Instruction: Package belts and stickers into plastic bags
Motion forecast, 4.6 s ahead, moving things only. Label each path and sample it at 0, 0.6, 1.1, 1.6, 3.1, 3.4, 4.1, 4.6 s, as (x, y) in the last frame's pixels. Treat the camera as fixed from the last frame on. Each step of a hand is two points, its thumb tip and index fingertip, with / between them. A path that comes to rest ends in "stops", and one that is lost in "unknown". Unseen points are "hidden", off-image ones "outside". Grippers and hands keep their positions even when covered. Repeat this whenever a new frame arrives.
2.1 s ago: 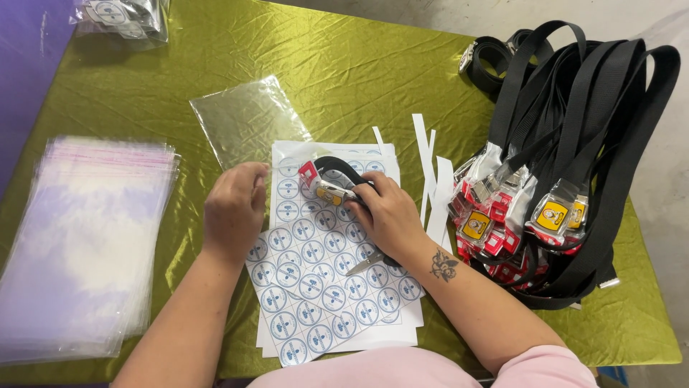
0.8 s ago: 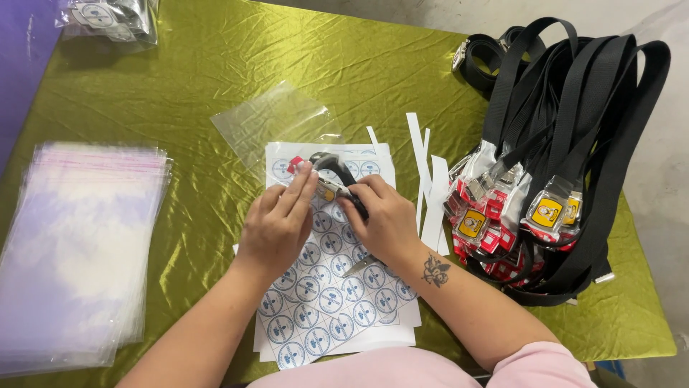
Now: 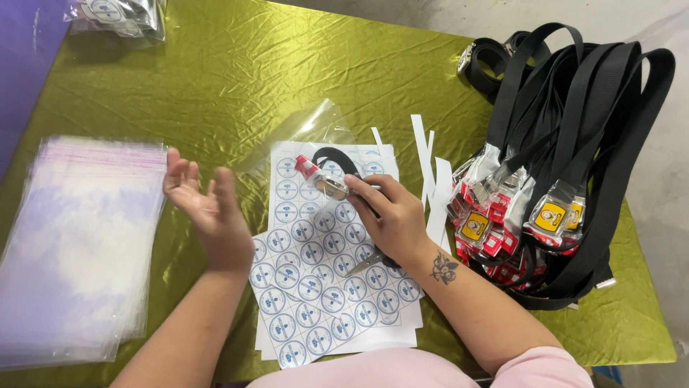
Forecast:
coiled black belt with yellow buckle and red tag: (334, 175) (330, 182) (325, 181) (323, 198) (320, 184) (322, 185) (327, 187) (328, 183)
clear plastic bag: (299, 149) (292, 162) (264, 147) (302, 180) (309, 181) (317, 185) (331, 207) (339, 207)
left hand: (224, 171)/(199, 165) (190, 167)/(272, 152) (192, 166)/(244, 144) (299, 191)/(313, 182) (291, 194)/(297, 160) (306, 204)/(307, 166) (327, 227)/(326, 175) (332, 235)/(325, 175)
right hand: (353, 195)/(345, 177) (352, 198)/(343, 183) (347, 200)/(339, 186) (321, 233)/(358, 180) (335, 229)/(329, 222) (332, 232)/(330, 227) (326, 244)/(332, 226) (335, 236)/(337, 226)

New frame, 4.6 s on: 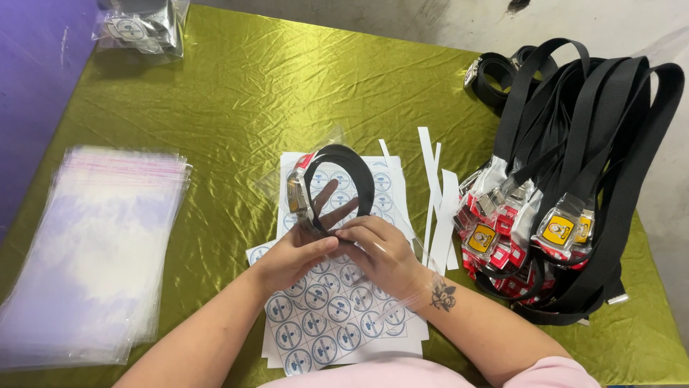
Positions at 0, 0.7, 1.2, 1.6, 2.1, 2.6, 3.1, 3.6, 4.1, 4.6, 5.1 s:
coiled black belt with yellow buckle and red tag: (333, 191) (332, 188) (318, 197) (291, 167) stops
clear plastic bag: (342, 213) (351, 208) (350, 209) (320, 165) (316, 161) stops
black-handled scissors: (373, 269) (373, 269) (373, 269) (373, 269) (373, 269) (391, 260) (391, 235) (399, 224) (371, 267) (363, 270) (363, 271)
short strip of round blue stickers: hidden hidden hidden (329, 308) (329, 308) (322, 289) (333, 246) (339, 238) (329, 227) (339, 247) (339, 248)
left hand: (336, 241)/(330, 183) (267, 171)/(298, 169) (290, 195)/(294, 191) (264, 172)/(264, 169) (271, 172)/(248, 153) (330, 315)/(335, 276) (335, 249)/(335, 240) (337, 242)/(333, 239) (324, 227)/(312, 233) (334, 245)/(323, 249) (334, 247)/(326, 251)
right hand: (339, 242)/(341, 233) (344, 233)/(344, 227) (343, 229)/(337, 209) (397, 176)/(382, 161) (404, 186)/(391, 170) (413, 264)/(403, 249) (382, 248)/(380, 230) (374, 241)/(382, 232) (374, 298)/(360, 290) (364, 305)/(354, 293) (363, 305)/(354, 293)

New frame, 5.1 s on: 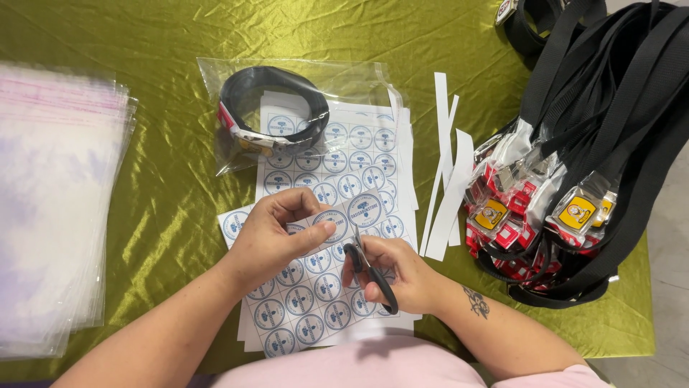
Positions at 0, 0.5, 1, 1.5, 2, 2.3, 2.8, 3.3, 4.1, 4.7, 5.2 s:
coiled black belt with yellow buckle and red tag: (273, 110) (273, 110) (273, 110) (273, 110) (273, 110) (273, 110) (273, 110) (273, 110) (273, 110) (290, 100) (297, 112)
clear plastic bag: (298, 111) (298, 111) (298, 111) (298, 111) (298, 111) (298, 111) (298, 111) (298, 111) (298, 111) (321, 102) (330, 118)
black-handled scissors: (366, 266) (366, 266) (363, 260) (368, 253) (382, 255) (386, 255) (383, 253) (384, 246) (397, 213) stops
short strip of round blue stickers: (332, 223) (333, 224) (331, 223) (332, 219) (337, 239) (339, 243) (342, 248) (332, 258) (344, 235) stops
single round blue sticker: hidden hidden hidden hidden hidden hidden hidden (366, 212) (373, 202) (403, 123) (366, 135)
left hand: (327, 223)/(317, 227) (326, 225)/(316, 229) (325, 224)/(315, 227) (328, 222)/(321, 221) (332, 232)/(355, 211) (338, 237)/(360, 208) (344, 244)/(365, 211) (346, 240)/(363, 203) (342, 208)/(360, 178) (235, 100)/(232, 73) (250, 133)/(251, 80)
right hand: (360, 299)/(346, 273) (355, 293)/(347, 272) (347, 286)/(355, 275) (352, 277)/(362, 271) (375, 275)/(386, 274) (379, 274)/(391, 273) (377, 275)/(389, 271) (379, 266)/(389, 261) (393, 209)/(388, 198) (409, 127)/(399, 117) (366, 139)/(364, 125)

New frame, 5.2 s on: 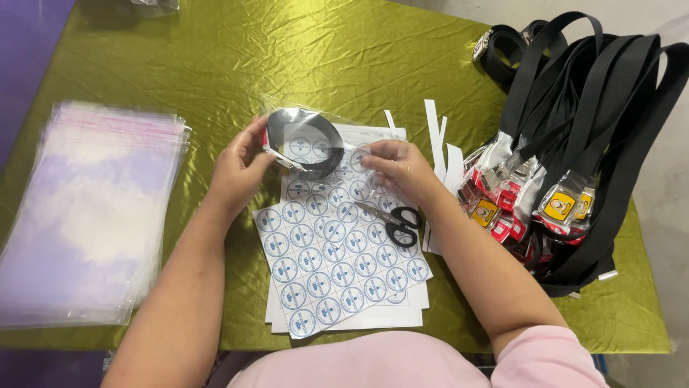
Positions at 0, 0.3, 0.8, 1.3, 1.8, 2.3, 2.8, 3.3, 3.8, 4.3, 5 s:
coiled black belt with yellow buckle and red tag: (304, 142) (303, 145) (302, 145) (299, 148) (301, 147) (324, 145) stops
left hand: (267, 159)/(268, 120) (278, 190)/(275, 121) (283, 188)/(275, 125) (285, 189)/(276, 127) (284, 186)/(275, 128) (298, 179)/(276, 128) (294, 179)/(276, 130) (292, 180)/(276, 130) (293, 180)/(276, 130) (313, 178)/(299, 132) (354, 227)/(356, 224)
right hand: (361, 162)/(360, 152) (366, 160)/(364, 152) (342, 177)/(335, 169) (330, 184)/(325, 175) (346, 168)/(336, 164) (396, 128)/(389, 113) (389, 131)/(389, 128) (390, 142)/(386, 140) (384, 142)/(382, 140) (410, 148)/(411, 127) (364, 217)/(364, 189)

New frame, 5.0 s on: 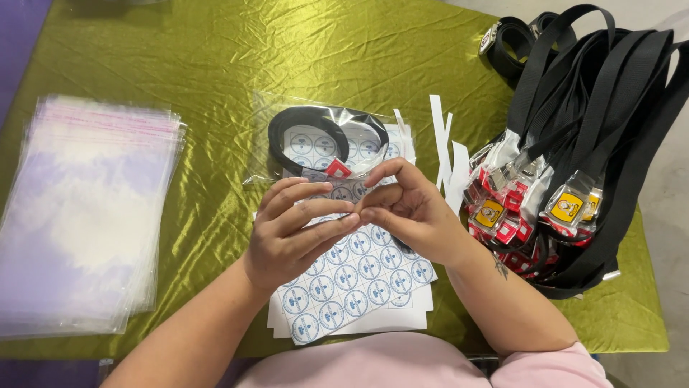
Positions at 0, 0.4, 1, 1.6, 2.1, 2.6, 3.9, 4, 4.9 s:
coiled black belt with yellow buckle and red tag: (326, 142) (326, 142) (321, 144) (317, 144) (314, 148) (311, 146) (304, 147) (305, 148) (298, 146)
clear plastic bag: (326, 140) (326, 140) (329, 143) (331, 144) (332, 149) (332, 149) (333, 154) stops
left hand: (352, 224)/(354, 222) (277, 141)/(273, 133) (297, 181)/(284, 123) (300, 188)/(285, 124) (298, 189)/(281, 117) (307, 191)/(281, 120) (304, 195)/(268, 116) (304, 195)/(267, 115) (281, 161)/(251, 113)
right hand: (363, 214)/(362, 185) (450, 136)/(449, 127) (376, 159)/(370, 155) (358, 169)/(357, 162) (360, 180)/(352, 171) (353, 182)/(349, 172) (330, 174)/(332, 171) (330, 179)/(331, 170) (327, 177)/(336, 148)

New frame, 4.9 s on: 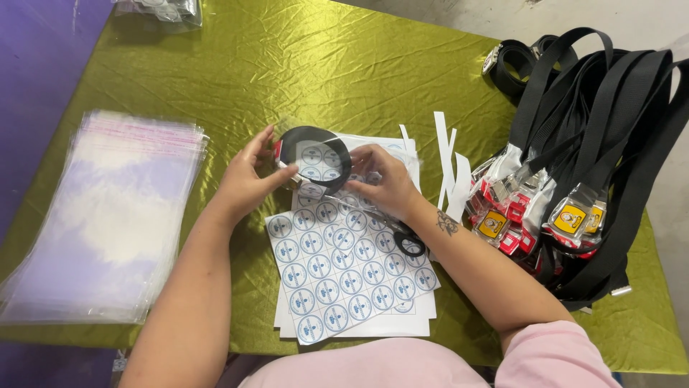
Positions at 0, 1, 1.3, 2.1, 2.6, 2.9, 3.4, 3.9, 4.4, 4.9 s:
coiled black belt with yellow buckle and red tag: (313, 160) (309, 152) (309, 152) (316, 145) (318, 144) (317, 149) (321, 150) (325, 154) (328, 164) (327, 172)
clear plastic bag: (342, 168) (340, 162) (340, 162) (345, 150) (346, 149) (343, 154) (342, 151) (349, 148) (363, 124) (340, 144)
left hand: (297, 173)/(271, 129) (291, 161)/(283, 131) (291, 160)/(283, 131) (270, 147)/(265, 126) (272, 185)/(269, 161) (270, 161)/(259, 150) (288, 172)/(270, 136) (297, 159)/(272, 126) (282, 143)/(279, 147) (286, 146)/(288, 135)
right hand: (340, 189)/(349, 162) (343, 178)/(326, 177) (347, 177)/(330, 174) (446, 148)/(453, 144) (412, 168)/(416, 157) (429, 166)/(442, 158) (381, 184)/(374, 185) (381, 160)/(381, 162) (393, 139)/(394, 144) (389, 151)/(389, 154)

